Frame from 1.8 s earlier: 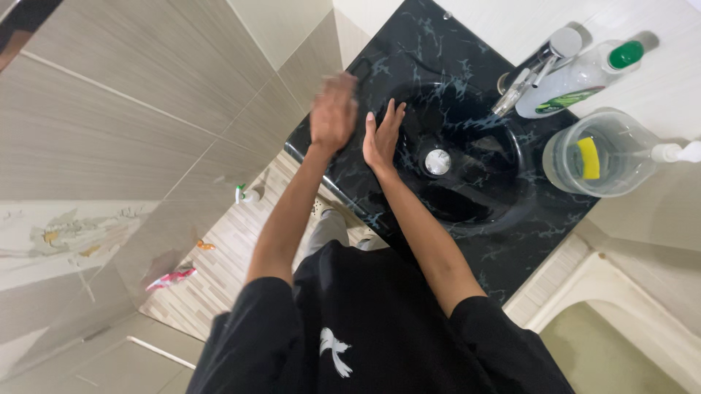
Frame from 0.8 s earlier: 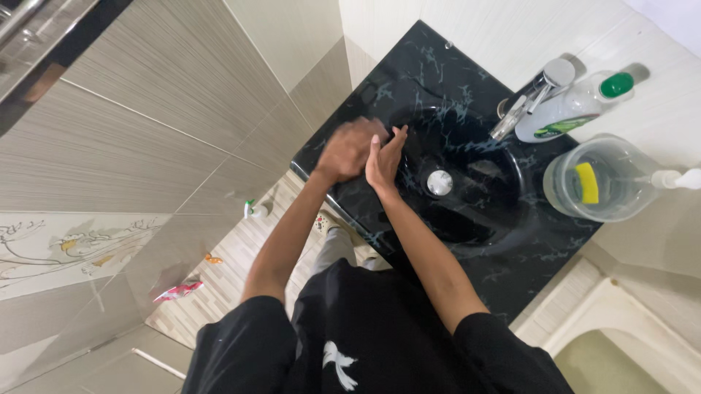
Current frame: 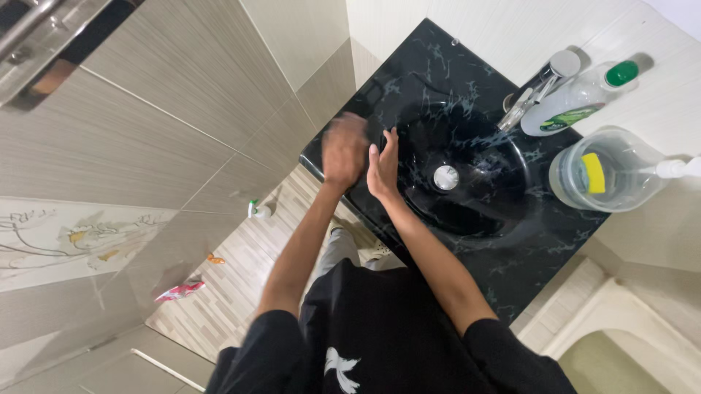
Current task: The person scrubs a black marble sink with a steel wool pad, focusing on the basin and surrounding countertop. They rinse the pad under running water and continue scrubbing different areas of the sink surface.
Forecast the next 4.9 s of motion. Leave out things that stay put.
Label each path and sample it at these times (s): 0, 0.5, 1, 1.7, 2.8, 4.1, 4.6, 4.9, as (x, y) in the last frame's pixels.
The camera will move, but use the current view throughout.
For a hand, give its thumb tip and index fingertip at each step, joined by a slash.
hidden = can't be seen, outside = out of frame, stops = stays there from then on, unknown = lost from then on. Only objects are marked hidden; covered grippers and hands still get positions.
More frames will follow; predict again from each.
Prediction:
steel wool pad: (315, 118) hidden hidden hidden hidden (377, 131) (359, 153) (360, 155)
left hand: (367, 145)/(365, 122) (361, 137)/(356, 116) (375, 161)/(381, 139) (352, 144)/(346, 126) (340, 143)/(337, 125) (376, 137)/(381, 118) (356, 160)/(357, 141) (358, 164)/(361, 143)
right hand: (374, 149)/(388, 132) (381, 154)/(401, 133) (374, 154)/(397, 134) (371, 156)/(391, 137) (372, 167)/(386, 149) (373, 170)/(390, 154) (372, 168)/(388, 153) (372, 168)/(385, 157)

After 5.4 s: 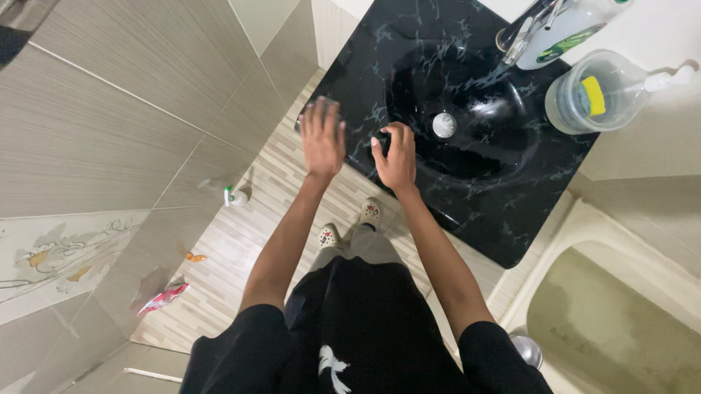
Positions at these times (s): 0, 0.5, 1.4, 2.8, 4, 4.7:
steel wool pad: (323, 112) (316, 115) (334, 122) (390, 133) (392, 121) (377, 116)
left hand: (345, 125)/(339, 105) (338, 124)/(329, 103) (353, 139)/(350, 117) (379, 146)/(392, 123) (372, 99)/(379, 94) (371, 104)/(374, 95)
right hand: (374, 141)/(385, 130) (376, 142)/(385, 132) (378, 139)/(387, 130) (398, 138)/(399, 122) (374, 119)/(397, 111) (360, 126)/(382, 113)

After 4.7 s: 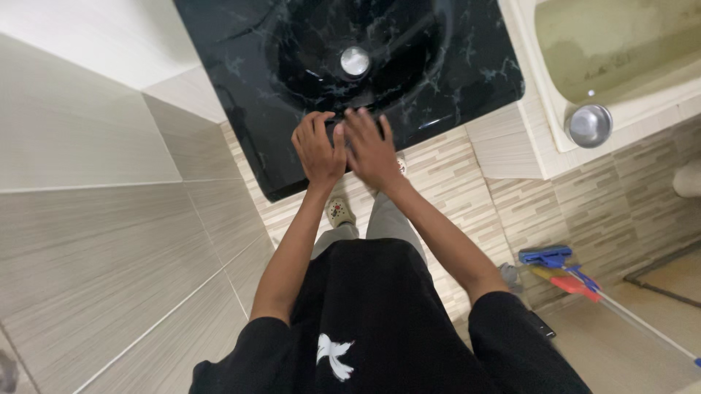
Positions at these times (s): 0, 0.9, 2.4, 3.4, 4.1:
steel wool pad: (350, 125) (373, 117) hidden (397, 114) (413, 116)
left hand: (340, 129)/(331, 117) (342, 132)/(331, 122) (341, 132)/(337, 116) (342, 134)/(333, 117) (395, 120)/(388, 97)
right hand: (349, 147)/(351, 119) (360, 131)/(360, 107) (361, 135)/(362, 111) (395, 125)/(397, 100) (415, 137)/(414, 114)

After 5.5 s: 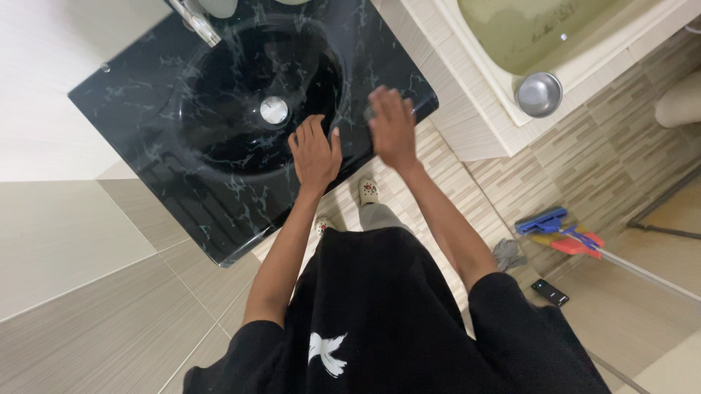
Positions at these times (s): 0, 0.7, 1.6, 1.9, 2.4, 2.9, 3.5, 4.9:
steel wool pad: (373, 112) (406, 102) (346, 127) (327, 136) (344, 127) (362, 118) (387, 96) hidden
left hand: (335, 132)/(321, 116) (333, 131)/(320, 117) (307, 125)/(309, 114) (309, 125)/(310, 115) (309, 122)/(310, 114) (322, 131)/(307, 114) (329, 132)/(311, 113) (327, 124)/(314, 115)
right hand: (382, 115)/(384, 89) (395, 106)/(404, 81) (328, 149)/(323, 124) (333, 148)/(329, 124) (330, 133)/(329, 111) (349, 123)/(354, 103) (378, 100)/(383, 78) (349, 135)/(340, 113)

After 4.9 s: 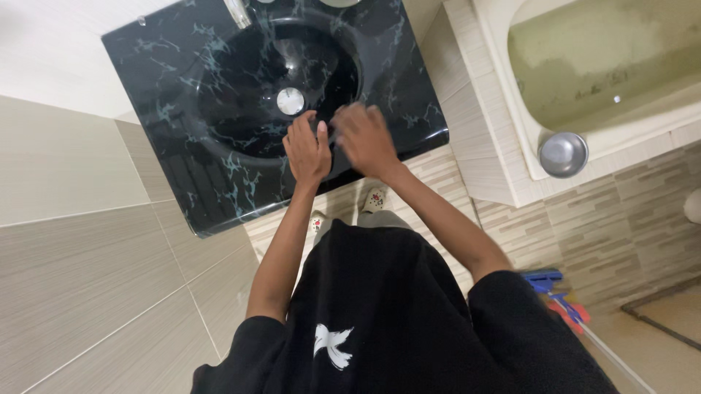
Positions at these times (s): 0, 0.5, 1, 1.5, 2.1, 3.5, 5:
steel wool pad: hidden (378, 111) (393, 122) (386, 118) (380, 113) (360, 105) (358, 107)
left hand: (321, 126)/(312, 114) (329, 127)/(316, 116) (336, 129)/(319, 119) (341, 130)/(324, 106) (339, 124)/(328, 107) stops
right hand: (340, 142)/(337, 119) (372, 116)/(377, 93) (394, 129)/(400, 102) (384, 128)/(390, 104) (376, 125)/(382, 99) (355, 117)/(356, 93) (359, 120)/(358, 94)

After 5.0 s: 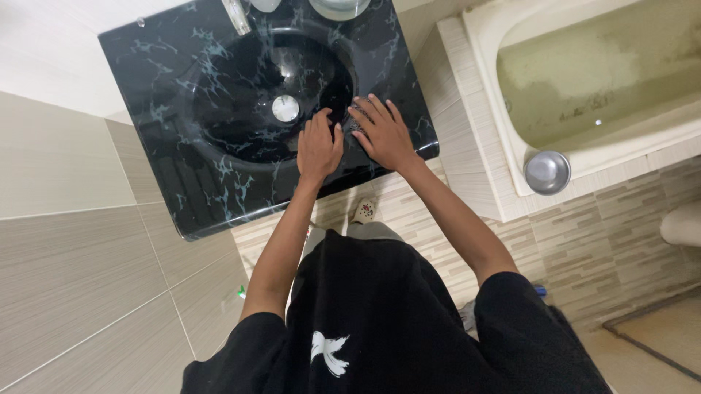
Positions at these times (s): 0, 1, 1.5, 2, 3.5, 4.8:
steel wool pad: (359, 113) (381, 109) (399, 122) (369, 125) (393, 102) hidden
left hand: (339, 127)/(330, 110) (338, 127)/(330, 111) (336, 127)/(330, 109) (337, 128)/(332, 114) (345, 131)/(341, 111) (381, 83)/(357, 71)
right hand: (360, 125)/(360, 101) (376, 117)/(380, 95) (401, 129)/(413, 104) (368, 135)/(375, 107) (391, 106)/(405, 83) (380, 70)/(381, 40)

